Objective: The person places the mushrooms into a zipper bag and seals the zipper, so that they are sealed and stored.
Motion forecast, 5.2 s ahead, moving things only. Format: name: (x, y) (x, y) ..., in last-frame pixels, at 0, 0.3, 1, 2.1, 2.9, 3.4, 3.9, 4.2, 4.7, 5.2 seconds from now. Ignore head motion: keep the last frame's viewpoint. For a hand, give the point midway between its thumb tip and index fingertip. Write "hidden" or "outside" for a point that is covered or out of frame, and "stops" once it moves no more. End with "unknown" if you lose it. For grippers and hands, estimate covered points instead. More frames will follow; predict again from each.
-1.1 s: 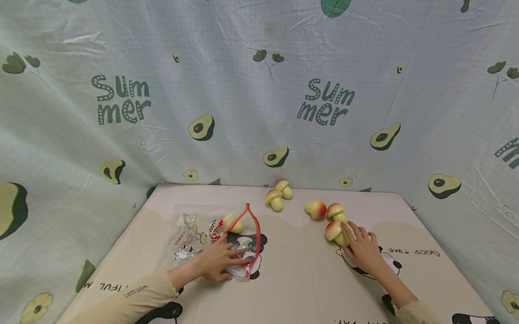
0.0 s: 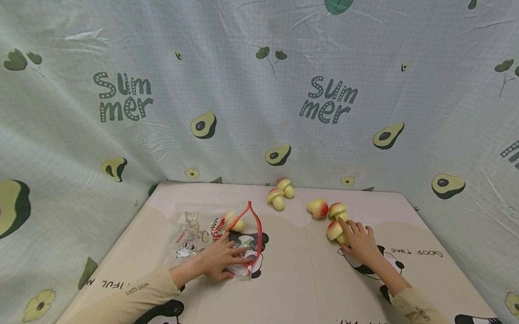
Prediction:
yellow toy mushroom with red cap: (337, 232) (337, 233) (336, 232) (335, 233) (324, 233) (311, 233) (300, 234) (296, 232) (288, 231) (279, 232)
left hand: (241, 268) (242, 269) (243, 269) (244, 280) stops
right hand: (335, 233) (336, 233) (335, 233) (334, 233) (322, 232) (310, 231) (299, 233) (295, 232) (288, 231) (279, 231)

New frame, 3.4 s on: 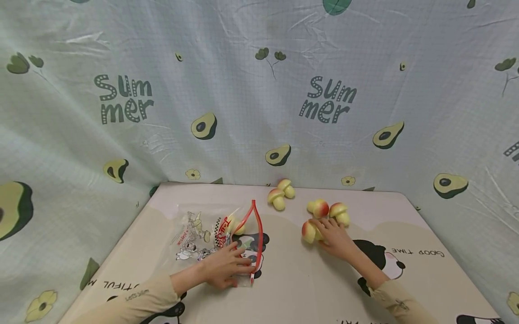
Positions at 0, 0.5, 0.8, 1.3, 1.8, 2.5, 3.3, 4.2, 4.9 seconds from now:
yellow toy mushroom with red cap: (311, 232) (300, 233) (295, 232) (287, 231) (278, 231) (267, 230) (255, 230) stops
right hand: (310, 231) (299, 233) (295, 232) (288, 231) (279, 231) (267, 230) (257, 230) (253, 233) (264, 244)

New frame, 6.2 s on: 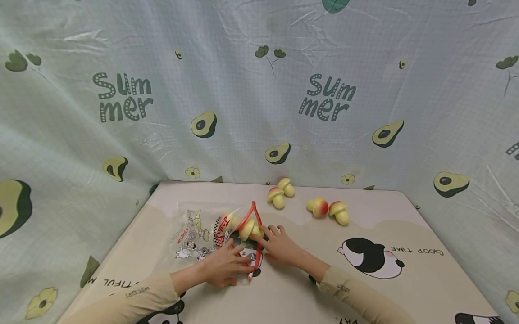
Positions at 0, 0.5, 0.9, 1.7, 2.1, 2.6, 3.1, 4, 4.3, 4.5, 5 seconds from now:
clear zipper bag with red seal: (214, 238) (214, 238) (214, 237) (208, 232) (207, 230) stops
yellow toy mushroom with red cap: (251, 230) (247, 230) (245, 228) (240, 225) (238, 225) (237, 225) stops
yellow toy mushroom with red cap: (233, 221) (229, 222) (225, 221) (220, 218) (219, 217) (218, 214) (216, 212) (213, 212) stops
left hand: (244, 277) (244, 277) (244, 275) (235, 263) (232, 260) stops
right hand: (254, 245) (249, 243) (246, 243) (247, 241) (245, 242) (245, 242) (243, 242) (243, 240) (243, 240) (243, 242) (253, 237)

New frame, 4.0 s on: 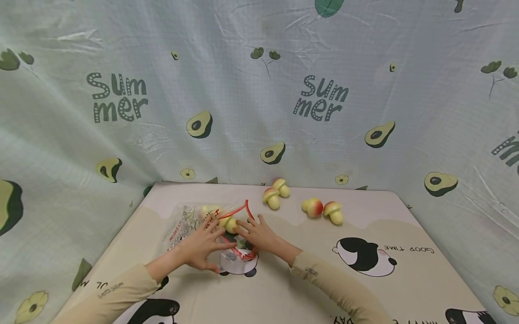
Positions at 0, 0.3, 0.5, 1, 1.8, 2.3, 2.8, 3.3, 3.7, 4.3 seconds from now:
left hand: (226, 258) (226, 258) (226, 259) (226, 260) (227, 262) (227, 263) (227, 264) (226, 265) stops
right hand: (239, 241) (239, 241) (239, 242) (249, 237) (302, 211) (323, 205) (325, 207) (327, 210) stops

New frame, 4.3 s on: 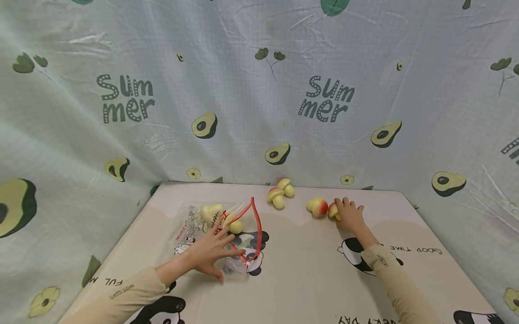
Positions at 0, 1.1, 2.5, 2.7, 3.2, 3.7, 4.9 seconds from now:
yellow toy mushroom with red cap: (335, 212) (331, 209) (291, 214) (288, 215) (281, 217) (269, 221) (251, 229)
right hand: (332, 211) (329, 210) (289, 214) (287, 215) (280, 218) (268, 222) (252, 229)

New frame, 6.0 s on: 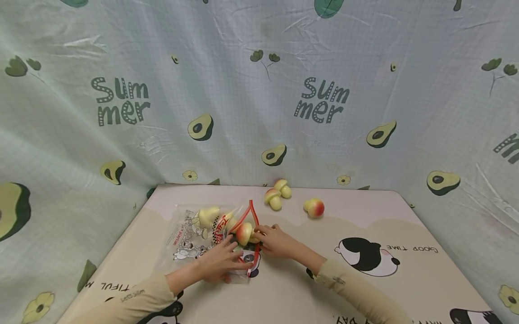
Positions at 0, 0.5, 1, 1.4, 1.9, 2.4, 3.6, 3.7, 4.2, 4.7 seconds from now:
clear zipper bag with red seal: (211, 240) (211, 240) (210, 241) (211, 240) (208, 237) (207, 234) (204, 231) stops
yellow toy mushroom with red cap: (230, 223) (230, 223) (230, 223) (228, 222) (222, 220) (220, 220) (216, 218) (216, 218) (214, 216) (212, 215)
yellow toy mushroom with red cap: (247, 233) (247, 234) (244, 234) (242, 233) (238, 231) (237, 230) (234, 228) stops
yellow toy mushroom with red cap: (208, 217) (208, 217) (208, 217) (208, 217) (206, 215) (205, 215) (200, 214) (200, 214) stops
left hand: (239, 275) (240, 275) (240, 275) (239, 274) (238, 269) (237, 268) (228, 263) stops
right hand: (253, 242) (255, 244) (250, 243) (245, 245) (244, 245) (242, 244) stops

